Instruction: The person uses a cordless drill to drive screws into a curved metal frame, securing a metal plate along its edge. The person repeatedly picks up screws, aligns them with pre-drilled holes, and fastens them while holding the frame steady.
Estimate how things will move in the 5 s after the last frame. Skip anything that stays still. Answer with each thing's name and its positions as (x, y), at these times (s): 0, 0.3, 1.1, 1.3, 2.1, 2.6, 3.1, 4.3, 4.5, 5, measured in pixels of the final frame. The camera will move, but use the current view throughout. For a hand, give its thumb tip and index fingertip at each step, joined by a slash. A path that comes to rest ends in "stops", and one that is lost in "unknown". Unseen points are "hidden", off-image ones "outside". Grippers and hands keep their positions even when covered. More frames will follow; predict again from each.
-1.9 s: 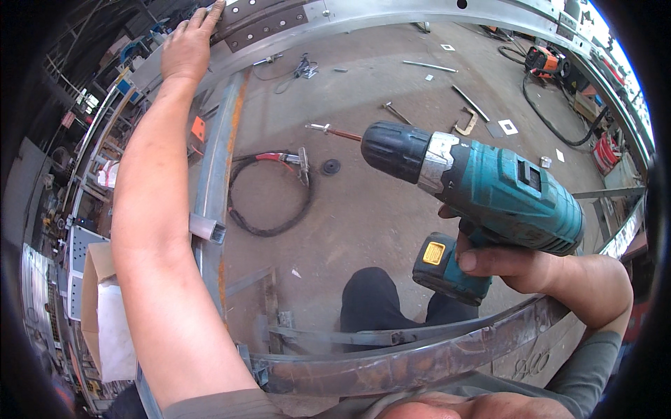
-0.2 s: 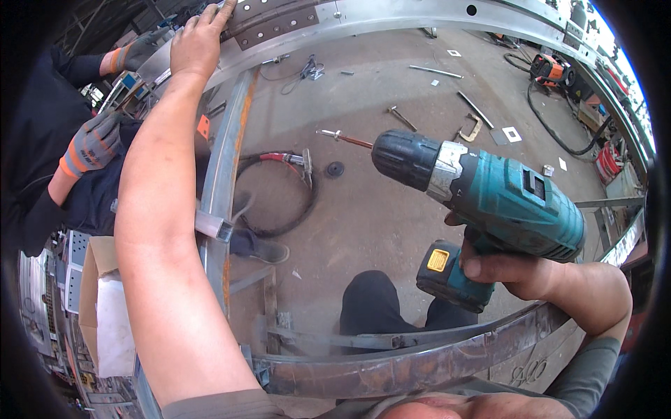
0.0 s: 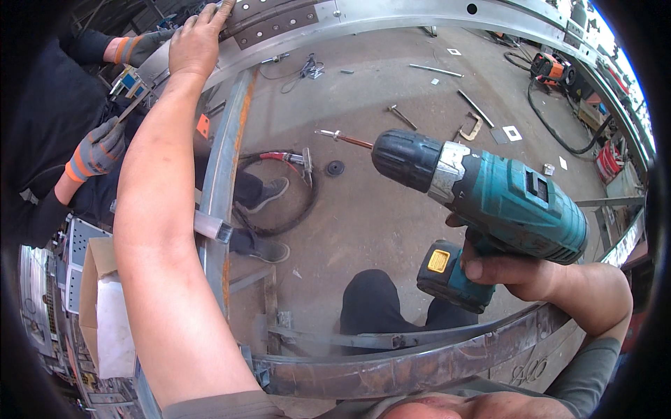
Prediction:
teal cordless drill: (490, 196) (491, 198) (492, 194) (492, 192) (492, 197) (495, 196) (495, 191) (510, 199) (510, 198) (516, 189)
silver screw: (327, 133) (329, 136) (336, 136) (336, 136) (331, 134) (333, 137) (333, 130) (350, 141) (350, 138) (357, 126)
left hand: (202, 29)/outside (201, 29)/outside (206, 26)/outside (207, 28)/outside (239, 31)/(222, 0) (238, 8)/(224, 3) (237, 8)/(222, 5) (274, 18)/outside stops
right hand: (471, 273)/(454, 214) (472, 276)/(454, 217) (473, 272)/(455, 212) (473, 272)/(456, 215) (472, 276)/(455, 214) (474, 270)/(461, 219) (473, 269)/(461, 209) (480, 279)/(465, 223) (480, 283)/(465, 223) (485, 268)/(470, 220)

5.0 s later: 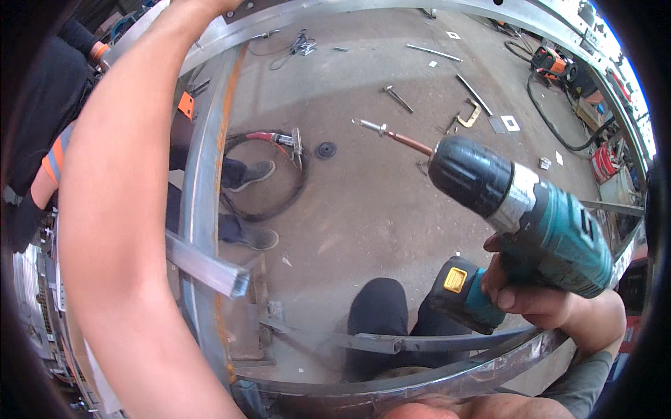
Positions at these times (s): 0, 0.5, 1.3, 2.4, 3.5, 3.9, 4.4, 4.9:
teal cordless drill: (543, 222) (518, 233) (499, 271) (355, 93) stops
silver screw: (370, 126) (394, 146) (380, 164) outside stops
right hand: (502, 302)/(490, 245) (487, 296)/(481, 248) (468, 298)/(472, 278) (332, 106)/(350, 81) (316, 109)/(335, 89) (317, 109)/(340, 80) (317, 110)/(334, 88) (313, 108)/(323, 91)

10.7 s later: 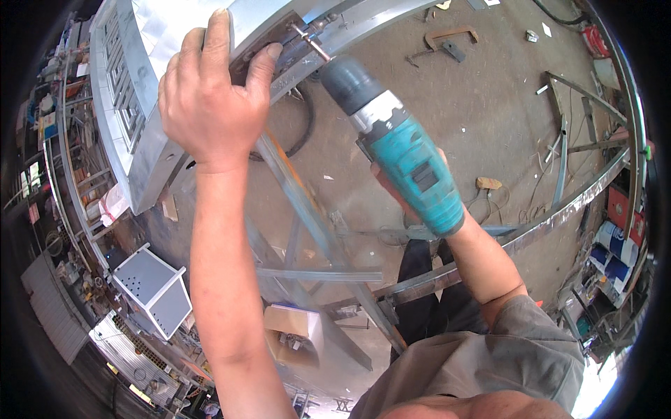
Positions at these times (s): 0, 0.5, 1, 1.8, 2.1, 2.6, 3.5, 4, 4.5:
right hand: (376, 170)/(375, 151) (371, 181)/(372, 165) (374, 177)/(369, 152) (375, 174)/(369, 154) (373, 175)/(369, 153) (375, 177)/(374, 154) (374, 176)/(374, 149) (380, 166)/(381, 152) (390, 169)/(392, 143)

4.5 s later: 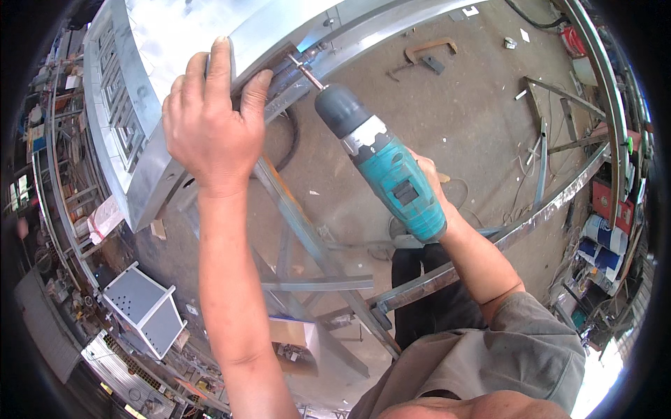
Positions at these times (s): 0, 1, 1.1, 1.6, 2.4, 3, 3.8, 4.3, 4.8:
teal cordless drill: (386, 170) (391, 167) (389, 168) (388, 165) (381, 160) (378, 158) (376, 157) (387, 159) (485, 212)
left hand: (269, 74)/(227, 41) (260, 68)/(227, 43) (259, 67)/(227, 43) (262, 68)/(230, 40) (261, 67)/(232, 39) (264, 68)/(232, 41) (260, 66)/(228, 41) (257, 66)/(227, 42) (120, 196)/(122, 177)
right hand: (375, 183)/(377, 159) (380, 183)/(379, 155) (379, 186)/(378, 156) (379, 184)/(379, 154) (369, 182)/(370, 151) (369, 180)/(369, 148) (397, 157)/(394, 128) (416, 168)/(406, 128) (472, 241)/(473, 226)

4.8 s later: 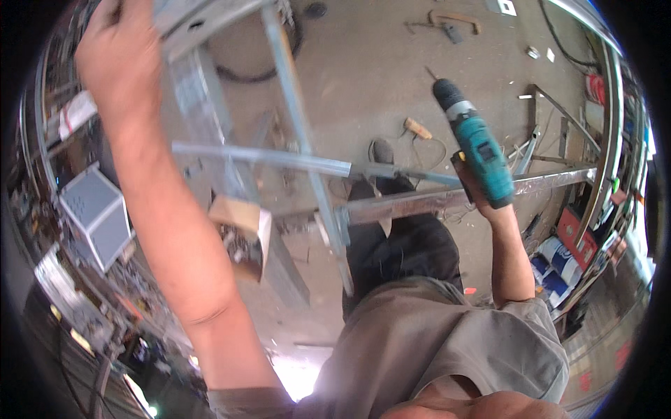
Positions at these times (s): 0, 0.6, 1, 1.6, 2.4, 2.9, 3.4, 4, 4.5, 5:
teal cordless drill: (475, 144) (440, 200) (410, 239) (415, 256) (413, 286) (415, 277) (427, 263) (424, 170) (470, 135) (482, 149)
silver screw: hidden hidden hidden hidden (299, 251) (292, 247) (301, 230) (312, 83) hidden hidden
left hand: outside (244, 231)/(238, 219) (239, 227)/(237, 224) (235, 251)/(229, 240) (287, 254)/(291, 248) (277, 249)/(282, 238) (291, 229)/(293, 222) (336, 85)/(346, 83) (429, 62)/(437, 59) (362, 32)/outside
right hand: (457, 167)/(461, 154) (431, 229)/(430, 214) (416, 268)/(414, 236) (417, 283)/(414, 253) (402, 315)/(400, 295) (404, 312)/(400, 288) (418, 301)/(412, 275) (390, 204)/(394, 187) (441, 166)/(430, 123) (450, 175)/(446, 128)

